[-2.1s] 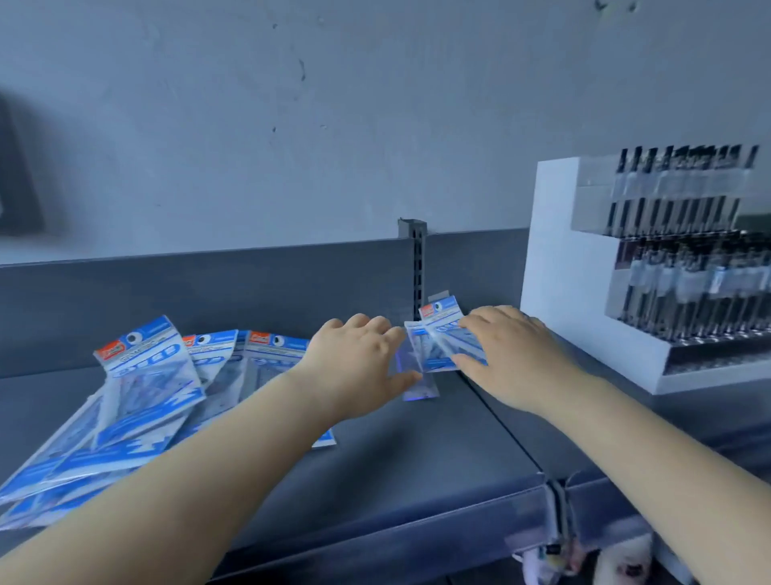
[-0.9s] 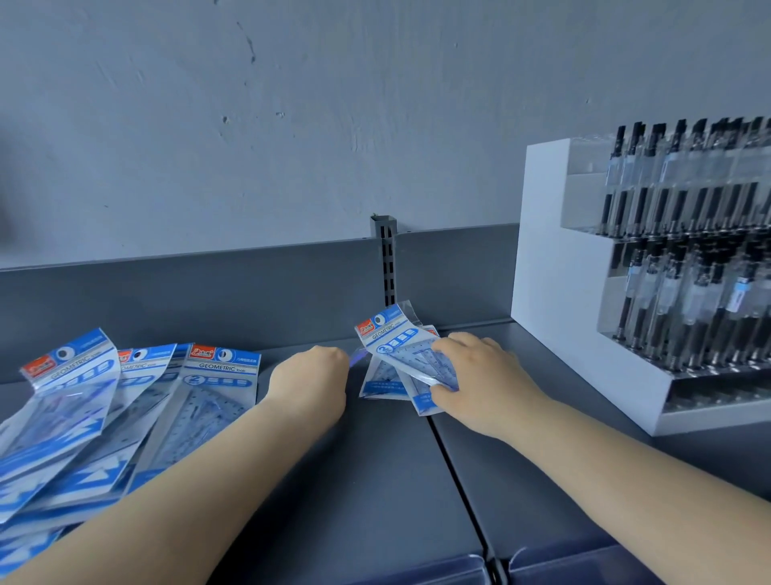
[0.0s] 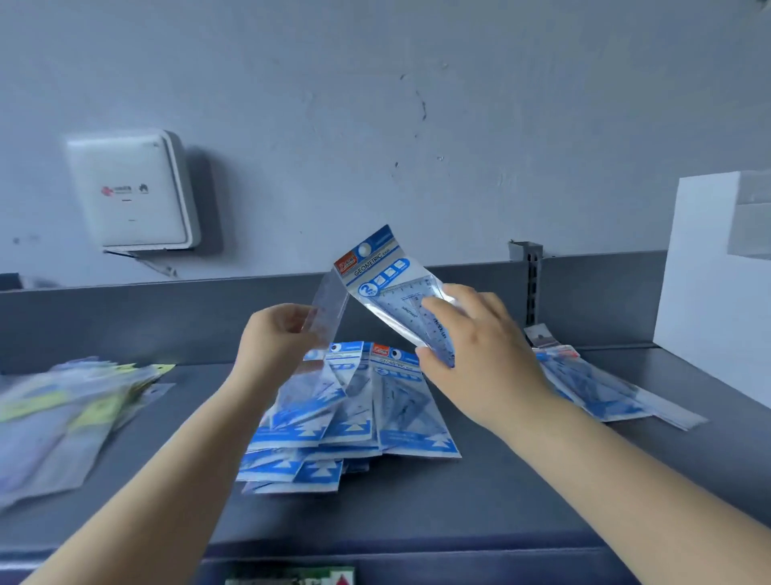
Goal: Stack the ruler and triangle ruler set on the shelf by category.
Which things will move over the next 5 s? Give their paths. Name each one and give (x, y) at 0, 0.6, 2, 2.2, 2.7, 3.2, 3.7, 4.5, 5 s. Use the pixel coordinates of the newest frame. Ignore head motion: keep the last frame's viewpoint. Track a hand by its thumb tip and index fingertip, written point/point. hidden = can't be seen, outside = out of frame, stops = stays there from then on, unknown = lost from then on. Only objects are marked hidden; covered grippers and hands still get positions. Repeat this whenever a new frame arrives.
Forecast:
purple ruler in clear sleeve: (325, 314) (121, 360) hidden hidden hidden hidden hidden hidden hidden
blue triangle ruler set pack: (401, 299) (262, 380) (284, 380) stops
blue triangle ruler set pack: (590, 388) (590, 388) (590, 388) (584, 383) (569, 371) (560, 376) (541, 359) (345, 319) (292, 386)
clear ruler in plastic sleeve: (638, 396) (638, 396) (638, 396) (638, 396) (638, 396) (569, 348) (509, 307) (438, 331) (312, 330)
left hand: (323, 341)/(329, 319) (127, 364)/(123, 341) (395, 372)/(401, 337) (478, 375)/(475, 345) (575, 403)/(560, 398) (547, 395)/(544, 391) (538, 357)/(502, 303) (333, 321)/(329, 297) (247, 337)/(239, 300)
right hand: (422, 355)/(429, 323) (211, 386)/(258, 362) (408, 376)/(426, 350) (491, 375)/(503, 350) (569, 400)/(583, 390) (568, 397)/(567, 348) (551, 371)/(556, 327) (423, 316)/(423, 294) (304, 324)/(299, 300)

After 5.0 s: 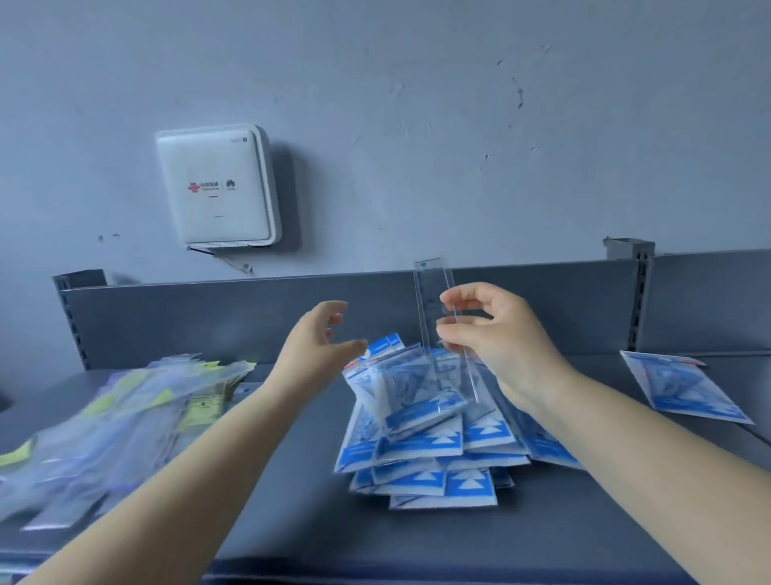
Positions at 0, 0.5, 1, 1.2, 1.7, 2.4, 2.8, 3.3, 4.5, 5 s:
clear ruler in plastic sleeve: (445, 332) (210, 371) (192, 450) hidden hidden hidden hidden hidden hidden hidden
blue triangle ruler set pack: (683, 387) (683, 387) (683, 387) (683, 387) (673, 385) (659, 382) (656, 397) (657, 396) (278, 348) (151, 384)
left hand: (361, 338)/(347, 299) (140, 365)/(145, 334) (127, 369)/(135, 340) (225, 351)/(232, 321) (528, 358)/(526, 328) (688, 405)/(670, 398) (667, 408)/(664, 411) (657, 408)/(634, 365) (234, 381)/(234, 343) (99, 368)/(97, 336)
right hand: (436, 326)/(438, 300) (190, 370)/(183, 343) (188, 361)/(202, 329) (281, 345)/(288, 313) (586, 378)/(586, 354) (704, 404)/(684, 398) (715, 428)/(677, 399) (711, 428)/(665, 391) (292, 391)/(272, 333) (141, 403)/(163, 343)

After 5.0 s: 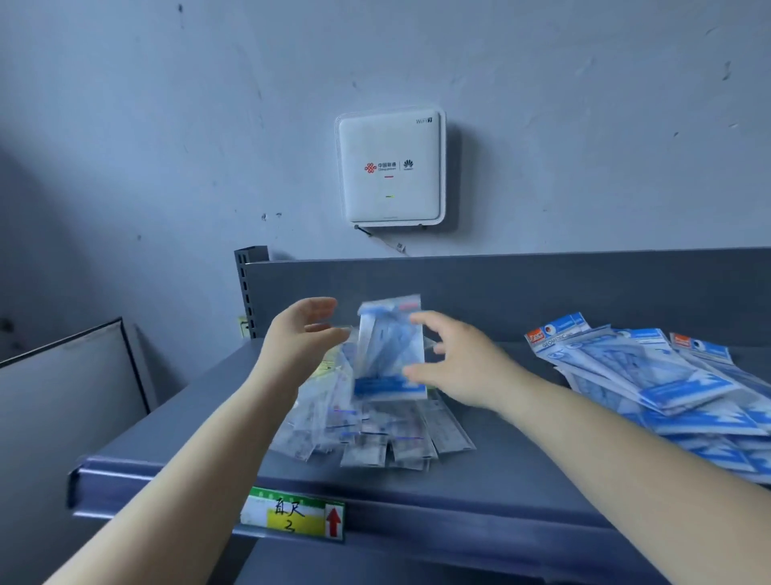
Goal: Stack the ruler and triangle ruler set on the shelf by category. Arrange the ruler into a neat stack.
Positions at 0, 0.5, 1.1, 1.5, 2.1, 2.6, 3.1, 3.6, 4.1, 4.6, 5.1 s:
blue triangle ruler set pack: (390, 349) (424, 374) (411, 379) (422, 395) (588, 316) (672, 370) (675, 373) hidden hidden hidden hidden
bunch of packaged rulers: hidden hidden hidden hidden hidden hidden hidden (365, 395) (291, 378) (279, 382) (298, 378)
left hand: (346, 330)/(340, 302) (342, 365)/(337, 338) (385, 375)/(382, 375) (437, 435)/(427, 397) (571, 358)/(570, 335) (658, 394)/(619, 357) (646, 352)/(607, 317) (347, 380)/(330, 357) (286, 369)/(280, 348) (269, 371)/(274, 380) (280, 383)/(284, 352)
right hand: (403, 364)/(403, 310) (409, 400)/(413, 363) (434, 398)/(431, 402) (449, 414)/(419, 403) (612, 343)/(571, 309) (692, 405)/(662, 357) (652, 370)/(636, 315) (357, 416)/(376, 364) (262, 398)/(300, 349) (281, 382)/(330, 340) (291, 383)/(342, 347)

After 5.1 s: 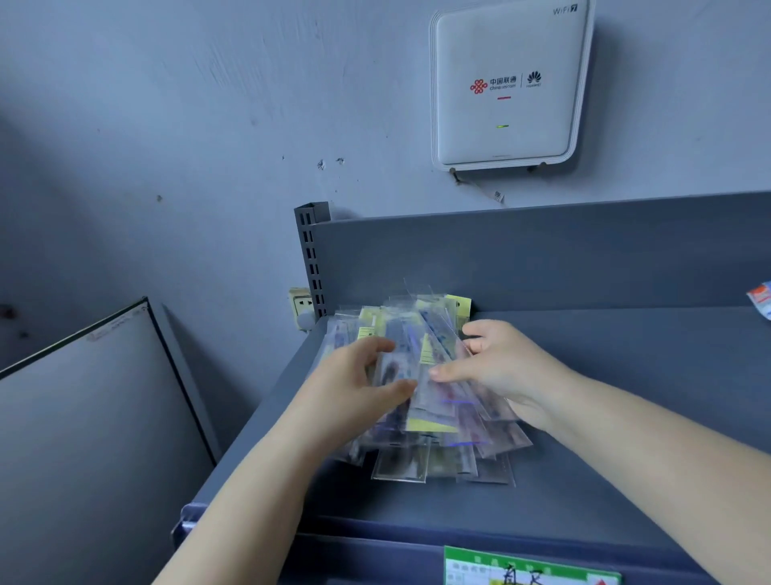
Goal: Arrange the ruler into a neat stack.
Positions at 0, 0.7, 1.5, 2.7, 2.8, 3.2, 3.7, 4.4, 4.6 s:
bunch of packaged rulers: (431, 372) (434, 353) (518, 273) (601, 358) (594, 359) (587, 364) (596, 382) (412, 338) (436, 342)
purple ruler in clear sleeve: hidden hidden hidden (626, 318) (619, 321) (718, 332) (734, 371) (757, 430) (757, 430)
long ruler with yellow label: hidden hidden hidden hidden hidden (614, 336) (638, 355) (686, 361) (662, 426)
left hand: (414, 380)/(401, 338) (425, 376)/(411, 298) (555, 364)/(548, 310) (702, 402)/(580, 340) (650, 414)/(595, 360) (633, 421)/(592, 361) (653, 434)/(613, 365) (419, 343)/(428, 338) (451, 327)/(434, 330)
right hand: (422, 378)/(458, 325) (432, 345)/(437, 305) (513, 295)/(540, 233) (637, 358)/(638, 373) (596, 375)/(611, 383) (723, 386)/(740, 386) (581, 357)/(581, 348) (705, 345)/(676, 366) (681, 379)/(631, 398)

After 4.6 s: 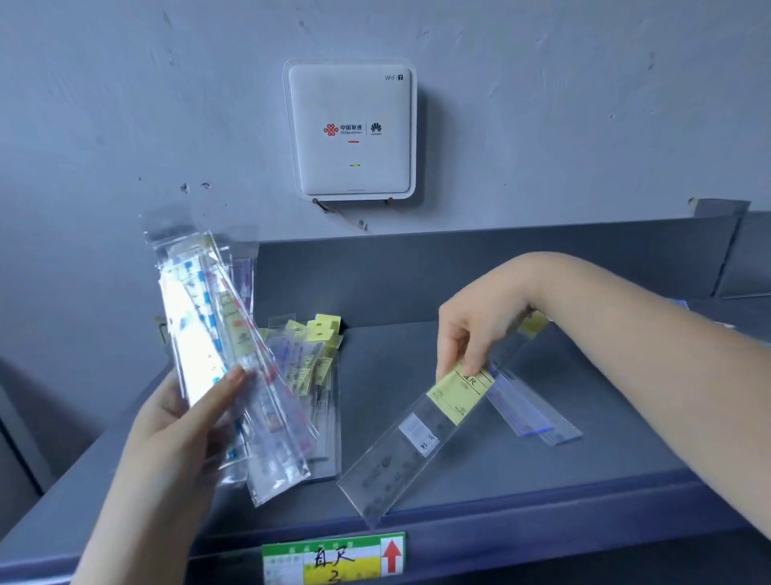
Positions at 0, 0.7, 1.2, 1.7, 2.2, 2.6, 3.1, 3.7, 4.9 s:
bunch of packaged rulers: (229, 359) (251, 370) (268, 366) (333, 374) (338, 377) (341, 378) (342, 380) (340, 372) (316, 348)
long ruler with yellow label: (448, 410) (419, 432) (387, 339) stops
purple ruler in clear sleeve: hidden (266, 373) (275, 373) (448, 338) (470, 386) (470, 386) (470, 386) hidden hidden
clear patterned ruler in sleeve: hidden hidden hidden hidden hidden (371, 322) (508, 386) (490, 344) hidden
clear patterned ruler in sleeve: hidden hidden hidden hidden hidden hidden (339, 336) (413, 328) (480, 360)
long ruler with yellow label: hidden hidden hidden hidden hidden hidden (343, 386) (342, 381) (400, 425)
left hand: (246, 346)/(253, 349) (266, 403)/(265, 352) (287, 378)/(288, 360) (361, 401)/(357, 375) (384, 406)/(359, 367) (377, 408)/(353, 352) (368, 425)/(354, 360) (357, 421)/(356, 360) (345, 403)/(333, 354)
right hand: (466, 371)/(437, 391) (387, 410)/(375, 390) (323, 389)/(339, 369) (456, 362)/(461, 365) (369, 433)/(392, 393) (350, 398)/(369, 358) (503, 405)/(517, 382) (407, 394)/(416, 366) (385, 421)/(402, 382)

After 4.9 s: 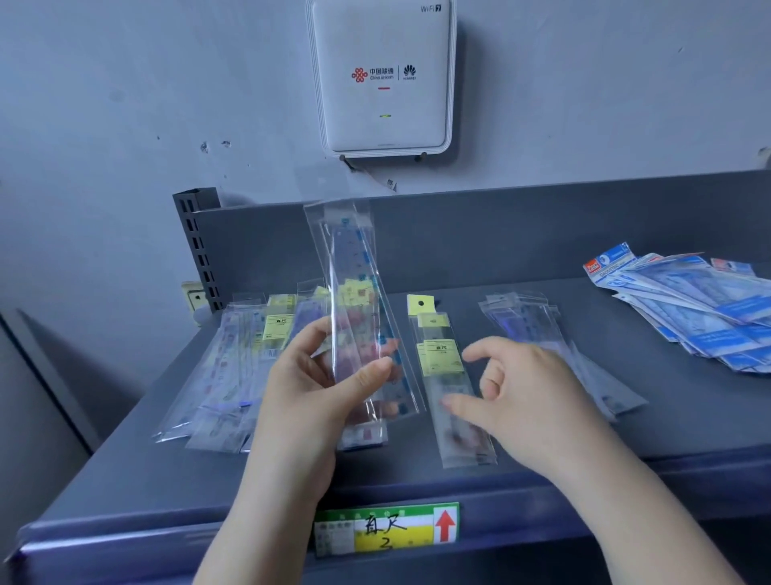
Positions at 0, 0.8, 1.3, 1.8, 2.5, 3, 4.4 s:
clear patterned ruler in sleeve: (371, 311) (550, 347) hidden hidden hidden hidden hidden
purple ruler in clear sleeve: (349, 302) (365, 293) (454, 298) (508, 324) stops
bunch of packaged rulers: hidden hidden hidden (324, 371) (304, 359) (283, 346) (346, 311)
left hand: (393, 370)/(377, 318) (395, 373)/(386, 343) (400, 363)/(398, 332) (352, 348)/(332, 323) (300, 365)/(282, 322) (295, 361)/(272, 311) (403, 370)/(356, 302)
right hand: (431, 388)/(447, 348) (562, 364)/(580, 349) (468, 358)/(475, 341) (453, 346)/(455, 316) (307, 373)/(324, 322) (297, 349)/(301, 345) (393, 316)/(390, 308)

